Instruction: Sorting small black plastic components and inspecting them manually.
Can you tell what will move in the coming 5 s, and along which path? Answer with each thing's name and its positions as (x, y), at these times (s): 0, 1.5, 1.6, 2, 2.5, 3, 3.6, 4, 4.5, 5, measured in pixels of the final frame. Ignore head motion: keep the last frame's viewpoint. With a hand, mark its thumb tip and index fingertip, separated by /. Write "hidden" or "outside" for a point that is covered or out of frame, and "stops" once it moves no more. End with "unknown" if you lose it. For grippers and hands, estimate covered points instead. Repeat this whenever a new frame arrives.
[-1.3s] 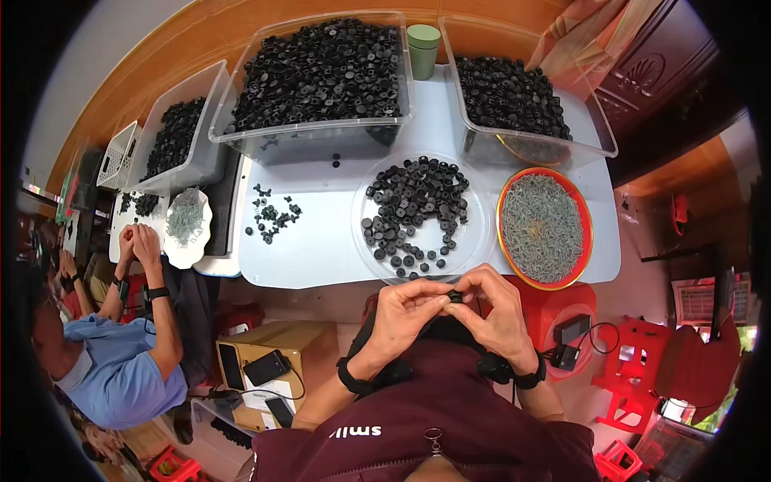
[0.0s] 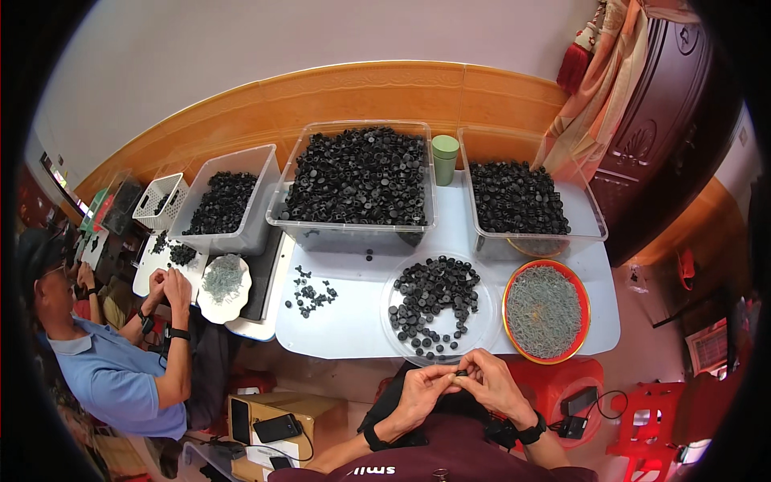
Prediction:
round black plastic assembly: (460, 374) (422, 357) (422, 354) (376, 344) (371, 338) (453, 352) hidden hidden hidden hidden
left hand: (452, 375)/(460, 367) (414, 355)/(427, 349) (410, 350)/(426, 345) (365, 340)/(381, 335) (363, 332)/(373, 328) (447, 348)/(447, 331) (377, 433)/(390, 426) (371, 458)/(383, 448) (387, 451)/(388, 445) (381, 367)/(381, 359)
right hand: (454, 379)/(465, 370) (437, 373)/(444, 353) (439, 371)/(448, 350) (478, 358)/(483, 353) (466, 364)/(471, 356) (445, 362)/(445, 338) (529, 273)/(555, 237) (492, 342)/(495, 334) (476, 344)/(478, 336) (461, 337)/(459, 328)

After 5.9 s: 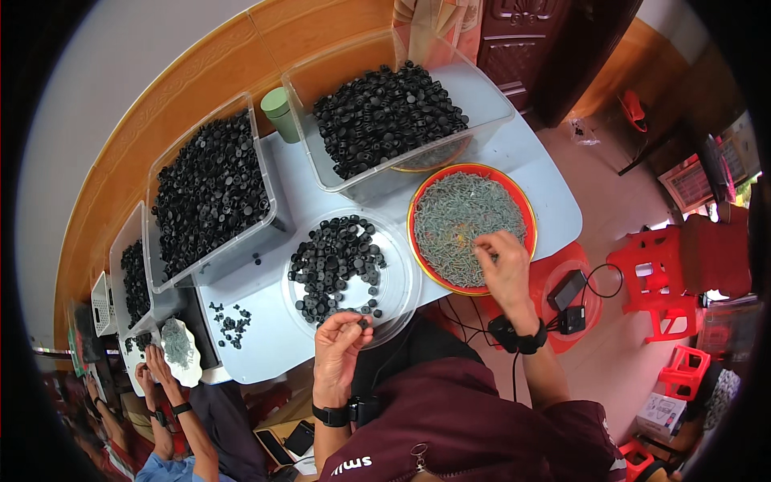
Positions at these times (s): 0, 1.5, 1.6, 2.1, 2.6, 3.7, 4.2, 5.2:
small black plastic insert: (364, 323) (383, 317) hidden hidden hidden (382, 307) (388, 322) (409, 308)
small metal spring: hidden (464, 230) (462, 230) (456, 241) (465, 237) (384, 305) hidden hidden
left hand: (356, 324)/(354, 317) (373, 318)/(379, 307) (389, 300)/(396, 289) (452, 247)/(451, 242) (442, 240)/(447, 235) (376, 313)/(378, 299) (382, 325)/(387, 316) (355, 277)/(353, 258)
right hand: (478, 252)/(479, 245) (470, 231)/(461, 214) (467, 235)/(460, 216) (460, 250)/(456, 229) (472, 239)/(468, 224) (389, 305)/(390, 299) (395, 320)/(389, 312) (411, 316)/(409, 304)

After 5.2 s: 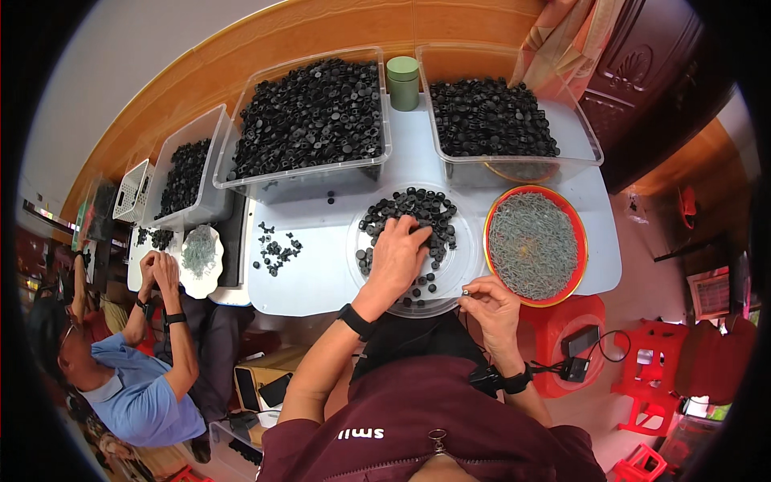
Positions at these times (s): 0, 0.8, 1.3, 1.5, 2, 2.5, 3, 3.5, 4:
small black plastic insert: (464, 293) (463, 301) (458, 309) (457, 309) (460, 299) (445, 283) (418, 294) stops
round black plastic cap: hidden hidden hidden hidden (423, 253) (414, 277) (408, 292) stops
left hand: (422, 249)/(428, 230) (398, 260)/(400, 246) (428, 257)/(431, 251) (426, 255)/(432, 252) (425, 258)/(428, 255) (405, 277)/(414, 265) (395, 293)/(408, 280) (399, 293)/(410, 280) (404, 295)/(413, 282)
right hand: (462, 300)/(465, 289) (460, 309)/(464, 298) (457, 315)/(459, 304) (457, 314)/(459, 303) (459, 304)/(461, 293) (444, 289)/(447, 274) (421, 300)/(419, 286) stops

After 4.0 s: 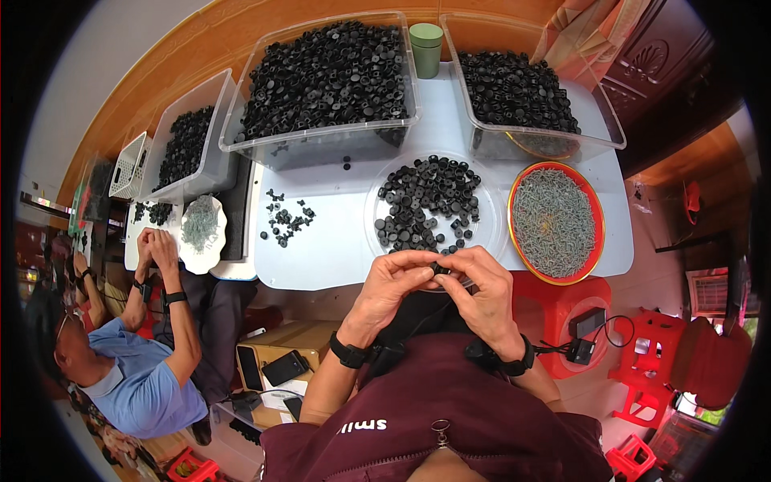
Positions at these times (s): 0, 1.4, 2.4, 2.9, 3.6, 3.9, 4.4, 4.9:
left hand: (426, 268)/(435, 255) (430, 283)/(437, 269) (425, 285)/(433, 271) (427, 280)/(433, 270) (428, 279)/(437, 271) (428, 276)/(438, 271) (420, 272)/(426, 255) (422, 273)/(430, 263)
right hand: (445, 275)/(444, 260) (445, 289)/(454, 278) (442, 289)/(446, 277) (435, 287)/(445, 279) (437, 286)/(444, 275) (437, 285)/(444, 274) (522, 157)/(531, 138) (470, 241)/(469, 230)

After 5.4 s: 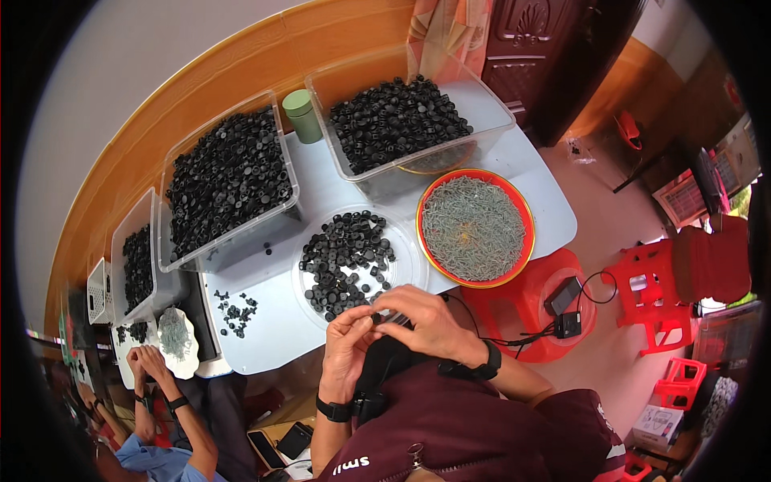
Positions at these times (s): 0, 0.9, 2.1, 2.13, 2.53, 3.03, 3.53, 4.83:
small black plastic insert: (376, 318) (373, 323) (375, 316) (375, 317) (376, 316) (408, 295) (414, 295) (368, 321)
small metal spring: hidden (455, 221) (377, 311) (377, 311) (377, 313) (410, 292) hidden hidden
round black plastic cap: hidden hidden hidden hidden hidden hidden (379, 266) (362, 321)
left hand: (366, 318)/(370, 307) (364, 323)/(370, 313) (367, 321)/(370, 309) (368, 321)/(370, 309) (370, 319)/(373, 309) (382, 283)/(376, 277) (375, 272)/(372, 266) (353, 323)/(359, 309)
right hand: (385, 320)/(382, 304) (456, 222)/(455, 218) (379, 310)/(380, 308) (378, 311)/(379, 309) (380, 320)/(380, 312) (407, 298)/(409, 290) (416, 299)/(417, 292) (375, 326)/(366, 316)

